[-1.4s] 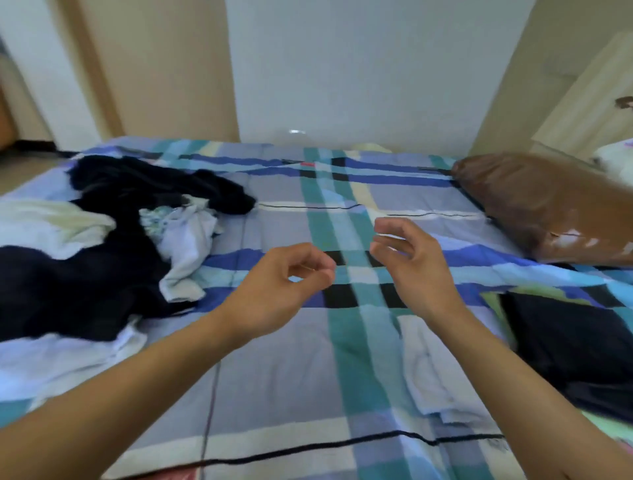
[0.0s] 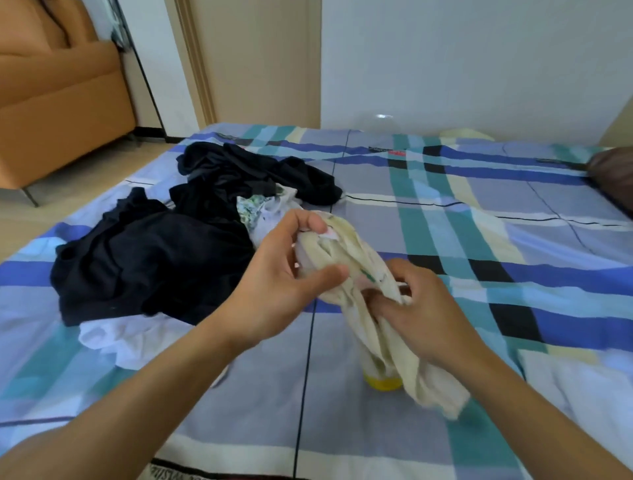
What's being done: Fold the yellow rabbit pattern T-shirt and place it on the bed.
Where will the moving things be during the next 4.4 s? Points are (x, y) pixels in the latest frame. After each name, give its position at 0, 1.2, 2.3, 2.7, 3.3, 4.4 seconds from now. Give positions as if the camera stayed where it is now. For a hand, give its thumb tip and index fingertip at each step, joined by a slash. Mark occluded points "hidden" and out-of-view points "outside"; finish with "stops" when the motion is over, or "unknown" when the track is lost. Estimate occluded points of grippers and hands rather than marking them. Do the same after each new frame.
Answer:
yellow rabbit pattern T-shirt: (371, 307) (379, 330) (389, 341) (471, 308) (377, 391) (368, 342)
left hand: (344, 267)/(325, 235) (343, 283)/(366, 277) (348, 303)/(390, 306) (374, 352)/(364, 342) (318, 341)/(305, 326) (287, 269)/(284, 290)
right hand: (362, 294)/(366, 283) (392, 334)/(408, 340) (422, 278)/(396, 269) (512, 254)/(478, 239) (422, 390)/(411, 362) (417, 303)/(445, 299)

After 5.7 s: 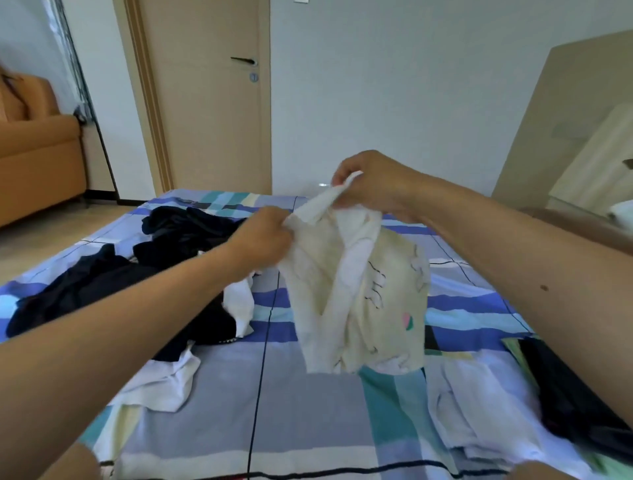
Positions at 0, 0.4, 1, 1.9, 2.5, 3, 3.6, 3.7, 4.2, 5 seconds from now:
yellow rabbit pattern T-shirt: (354, 287) (323, 269) (312, 273) (326, 261) (255, 263) (286, 278) (312, 239) (312, 246) (349, 286) (324, 278)
left hand: (279, 234)/(288, 243) (267, 216)/(259, 220) (274, 168)/(243, 188) (282, 151)/(292, 164) (289, 148)/(301, 159) (207, 155)/(223, 172) (205, 168)/(202, 180) (201, 177)/(201, 182) (352, 201)/(333, 179) (339, 207)/(342, 192)
right hand: (337, 204)/(334, 194) (435, 260)/(439, 261) (426, 235)/(425, 233) (430, 200)/(420, 193) (299, 217)/(307, 192) (365, 278)/(357, 259) (444, 198)/(432, 199) (444, 196)/(433, 201) (355, 180)/(347, 171) (332, 172)/(325, 184)

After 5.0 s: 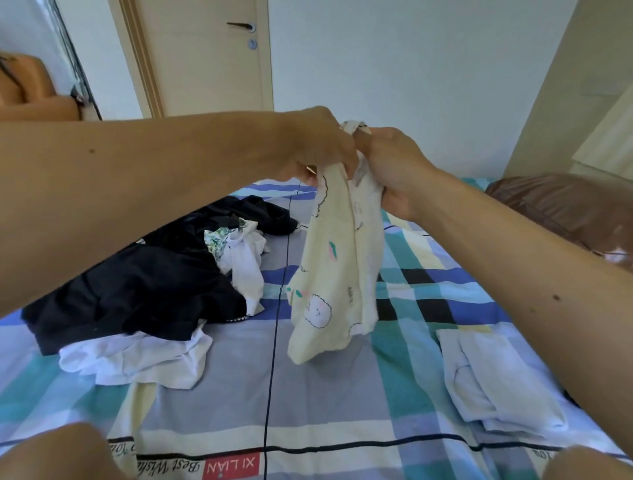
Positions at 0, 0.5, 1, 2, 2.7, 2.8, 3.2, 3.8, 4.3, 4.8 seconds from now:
yellow rabbit pattern T-shirt: (334, 252) (313, 252) (321, 243) (315, 371) (320, 383) (319, 382) (321, 373) (316, 383) (312, 364) (314, 367)
left hand: (349, 175)/(352, 158) (287, 130)/(314, 136) (231, 147)/(244, 150) (198, 448)/(197, 434) (265, 307)/(268, 305) (284, 306)/(284, 301) (255, 274)/(257, 284) (289, 292)/(282, 273) (394, 421)/(395, 362) (390, 434)/(397, 428)
right hand: (341, 136)/(333, 150) (350, 230)/(353, 239) (397, 245)/(400, 228) (413, 455)/(423, 422) (384, 308)/(382, 295) (378, 311)/(373, 305) (395, 289)/(390, 290) (430, 316)/(413, 302) (434, 291)/(432, 304) (409, 308)/(415, 319)

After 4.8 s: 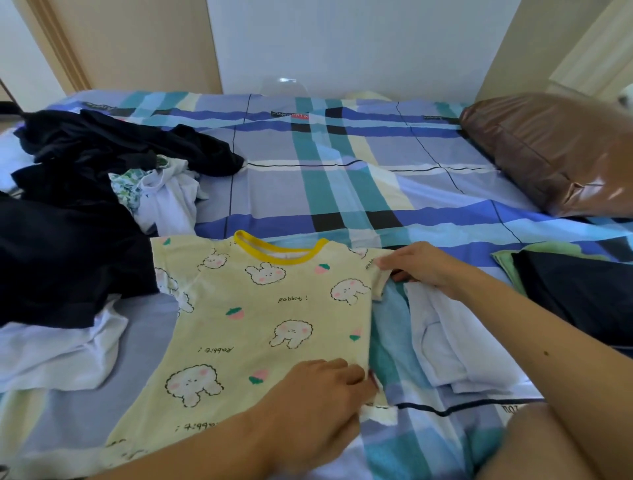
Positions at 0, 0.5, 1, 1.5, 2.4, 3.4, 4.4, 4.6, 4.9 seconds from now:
yellow rabbit pattern T-shirt: (262, 341) (264, 349) (265, 347) (274, 363) (266, 365) (277, 317) (281, 327) (294, 335) (283, 330)
left hand: (351, 416)/(359, 407) (366, 339)/(364, 318) (377, 331)/(353, 285) (291, 305)/(270, 313) (250, 297)/(242, 292) (225, 237)/(222, 219) (207, 276)/(214, 266) (295, 325)/(301, 295) (304, 374)/(298, 306)
right hand: (375, 261)/(382, 272) (367, 275)/(382, 246) (392, 284)/(393, 245) (345, 268)/(338, 260) (331, 291)/(311, 271) (332, 249)/(341, 236) (328, 285)/(342, 288) (334, 322)/(342, 297) (336, 328)/(337, 292)

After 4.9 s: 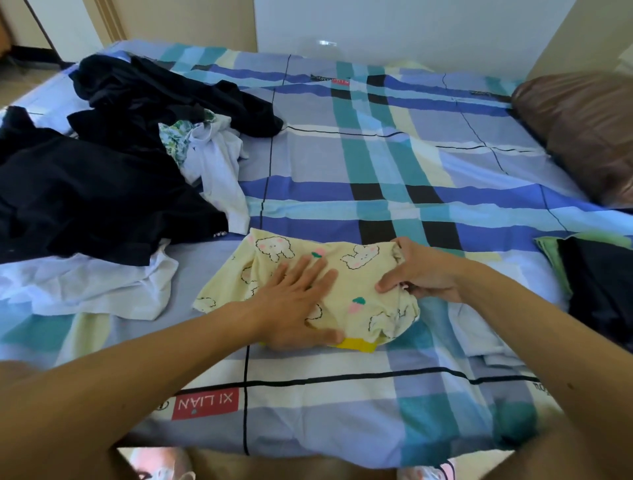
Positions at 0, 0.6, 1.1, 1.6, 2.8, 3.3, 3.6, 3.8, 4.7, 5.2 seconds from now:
yellow rabbit pattern T-shirt: (321, 289) (264, 276) (252, 286) (241, 289) (246, 289) (245, 292) (251, 289) (280, 283) (556, 307) (516, 306)
left hand: (342, 330)/(336, 268) (255, 255)/(259, 238) (248, 242)/(272, 241) (259, 241)/(271, 237) (213, 290)/(191, 288) (204, 292)/(197, 297) (255, 284)/(245, 259) (276, 284)/(274, 244) (520, 301)/(490, 245) (514, 337)/(464, 251)
right hand: (375, 291)/(376, 259) (313, 271)/(304, 230) (262, 295)/(276, 293) (237, 269)/(243, 277) (290, 307)/(301, 309) (294, 304)/(301, 298) (271, 302)/(280, 263) (289, 303)/(287, 257) (550, 321)/(545, 256) (485, 297)/(499, 260)

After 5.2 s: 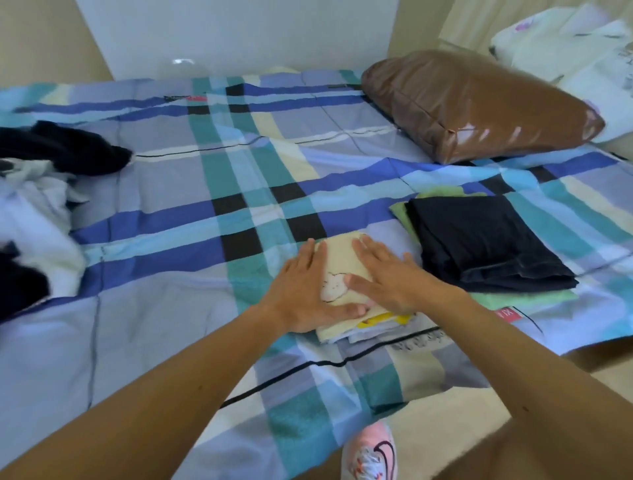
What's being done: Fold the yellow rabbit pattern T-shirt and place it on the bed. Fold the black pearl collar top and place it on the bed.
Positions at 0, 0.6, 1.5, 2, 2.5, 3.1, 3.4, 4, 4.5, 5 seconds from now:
yellow rabbit pattern T-shirt: (348, 282) (329, 276) stops
black pearl collar top: (18, 282) (18, 282) outside outside (73, 264) (35, 306) (66, 352) (68, 330) (51, 319) (89, 323)
left hand: (368, 308)/(322, 239) (52, 275)/(28, 241) outside (21, 238)/outside (98, 312)/(102, 286) outside/(24, 198) (64, 327)/(47, 287) (50, 257)/(65, 252) outside/(16, 242) (64, 257)/(83, 260)
right hand: (346, 277)/(358, 238) (115, 254)/(111, 217) outside/(24, 237) (139, 205)/(113, 202) (186, 156)/(153, 144) (102, 234)/(156, 185) (157, 275)/(168, 276) (117, 273)/(157, 215) (154, 241)/(127, 243) (127, 226)/(134, 220)

